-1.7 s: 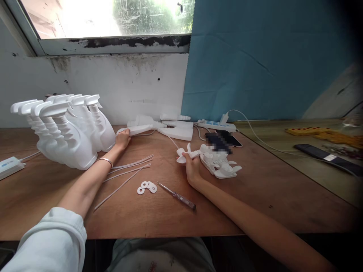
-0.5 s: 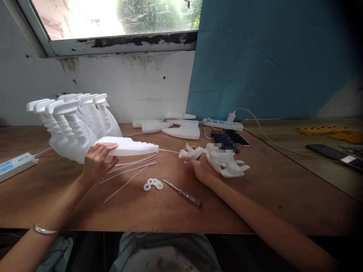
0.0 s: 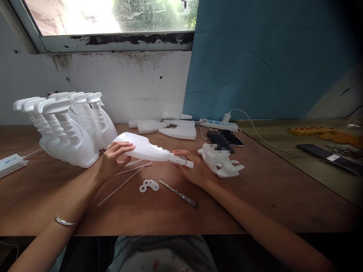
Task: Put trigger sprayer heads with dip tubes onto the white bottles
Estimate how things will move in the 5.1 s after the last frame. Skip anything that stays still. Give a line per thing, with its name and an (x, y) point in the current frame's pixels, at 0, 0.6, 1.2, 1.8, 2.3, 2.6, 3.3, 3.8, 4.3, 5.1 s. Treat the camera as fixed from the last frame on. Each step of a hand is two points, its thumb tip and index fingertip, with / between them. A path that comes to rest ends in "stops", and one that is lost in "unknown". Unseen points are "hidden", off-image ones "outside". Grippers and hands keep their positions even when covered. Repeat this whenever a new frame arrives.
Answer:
white plastic bottle: (139, 147) (138, 151) (141, 152) (137, 152) (136, 155) (138, 152) (138, 155) (148, 159) (151, 160) (155, 152)
white trigger sprayer head: (183, 161) (180, 158) (182, 159) (183, 164) (178, 175) (183, 161) (183, 157) (192, 153) (197, 152) (191, 148)
left hand: (130, 154)/(135, 149) (130, 157)/(133, 153) (130, 159)/(135, 154) (120, 147)/(118, 138) (115, 143)/(115, 144) (121, 149)/(118, 140) (123, 159)/(122, 139) (133, 153)/(137, 152) (137, 156)/(138, 150) (142, 164)/(144, 150)
right hand: (175, 163)/(174, 156) (170, 165)/(172, 158) (173, 161)/(177, 154) (171, 167)/(174, 163) (169, 173)/(169, 169) (171, 163)/(175, 158) (175, 154)/(175, 156) (177, 157)/(178, 145) (185, 149)/(184, 146) (178, 155)/(187, 141)

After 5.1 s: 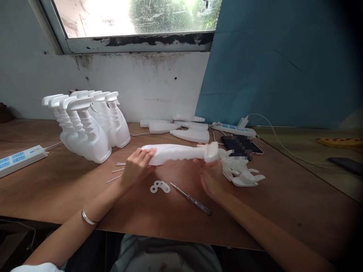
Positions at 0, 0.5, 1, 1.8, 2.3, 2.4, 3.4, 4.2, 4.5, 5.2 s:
white plastic bottle: (169, 153) (129, 133) (129, 128) (132, 128) stops
white trigger sprayer head: (209, 152) (123, 100) (125, 99) stops
white trigger sprayer head: hidden hidden hidden (222, 154) (220, 149) (213, 147) (177, 173) (172, 176) stops
white ring washer: (157, 184) (157, 184) (157, 184) (157, 181) (161, 163) (162, 162) (172, 171) (173, 172) (173, 172) hidden
left hand: (154, 164)/(158, 151) (130, 142)/(124, 139) (131, 141)/(123, 144) (158, 184)/(155, 179) (163, 164)/(162, 164) (164, 161)/(163, 162) (176, 173)/(173, 172) (174, 180)/(173, 178) stops
right hand: (194, 159)/(203, 144) (183, 166)/(186, 158) (187, 167)/(185, 163) (215, 155)/(216, 148) (213, 155)/(209, 154) (208, 156)/(203, 154) (176, 176)/(176, 171) (178, 178)/(178, 179) (178, 179)/(178, 178) (176, 180)/(175, 175)

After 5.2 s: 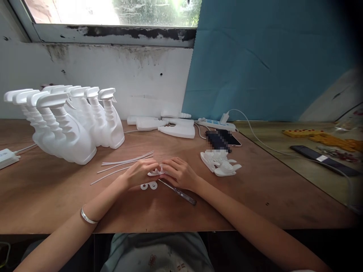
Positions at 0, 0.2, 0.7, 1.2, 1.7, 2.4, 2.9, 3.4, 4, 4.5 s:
white trigger sprayer head: (157, 172) (157, 171) (159, 171) (159, 170) (165, 160) (157, 169) (156, 169) (156, 169) (158, 170) (159, 170)
thin white dip tube: hidden hidden hidden hidden (116, 186) (137, 139) (137, 139) (137, 138) (150, 134) (164, 131)
left hand: (161, 176)/(158, 173) (161, 176)/(158, 173) (163, 177)/(162, 172) (159, 176)/(163, 167) (133, 178)/(126, 174) (144, 144)/(144, 146) (142, 143)/(142, 145) (142, 144)/(143, 145) (165, 163)/(163, 163) (167, 163)/(162, 165)
right hand: (163, 176)/(162, 171) (163, 175)/(162, 172) (164, 177)/(165, 167) (162, 176)/(161, 166) (167, 164)/(169, 159) (161, 174)/(161, 167) stops

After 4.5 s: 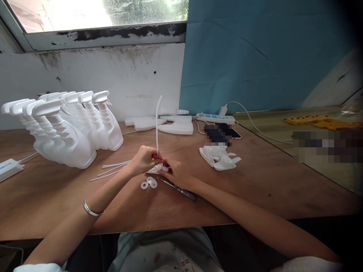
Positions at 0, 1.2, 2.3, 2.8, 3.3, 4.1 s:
white plastic bottle: (177, 128) (178, 127) (139, 129) (135, 128) (110, 138) (125, 154)
white trigger sprayer head: (158, 168) (174, 150) (276, 140) hidden hidden (164, 154)
thin white dip tube: (157, 130) (164, 105) (184, 102) hidden hidden hidden
left hand: (164, 161)/(160, 164) (163, 135)/(165, 128) (144, 116)/(141, 112) (146, 127)/(143, 121) (143, 131)/(141, 125) (160, 156)/(158, 142)
right hand: (159, 171)/(160, 165) (175, 150)/(176, 147) (232, 140)/(243, 132) unknown

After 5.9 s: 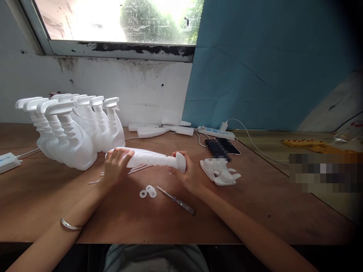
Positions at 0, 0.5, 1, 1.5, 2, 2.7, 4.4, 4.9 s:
white plastic bottle: (140, 158) (139, 158) (135, 156) (133, 155) (126, 150) (130, 150) (104, 149) hidden
white trigger sprayer head: (178, 162) (179, 163) (176, 178) (173, 183) (169, 159) (172, 162) (118, 114) hidden
left hand: (131, 160)/(134, 154) (127, 160)/(135, 154) (127, 158)/(136, 155) (125, 158)/(133, 157) (122, 153)/(126, 147) (130, 158)/(133, 150) (127, 126)/(120, 120) unknown
right hand: (169, 167)/(174, 157) (169, 165)/(173, 162) (169, 161)/(169, 169) (165, 174)/(171, 174) (175, 164)/(174, 151) (174, 156)/(172, 169) (175, 162)/(166, 178) (160, 176)/(162, 186)

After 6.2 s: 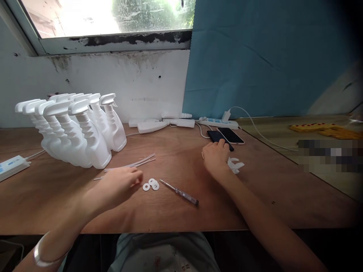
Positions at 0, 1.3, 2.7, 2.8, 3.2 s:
white trigger sprayer head: (214, 153) (163, 172) (159, 169) stops
white ring washer: (154, 184) (152, 159) (157, 165) stops
left hand: (138, 182)/(135, 184) (159, 169)/(153, 168) (157, 171)/(156, 170) stops
right hand: (212, 151)/(212, 148) (159, 175)/(156, 163) (162, 171)/(160, 170) (162, 172)/(160, 169) (161, 172)/(160, 167)

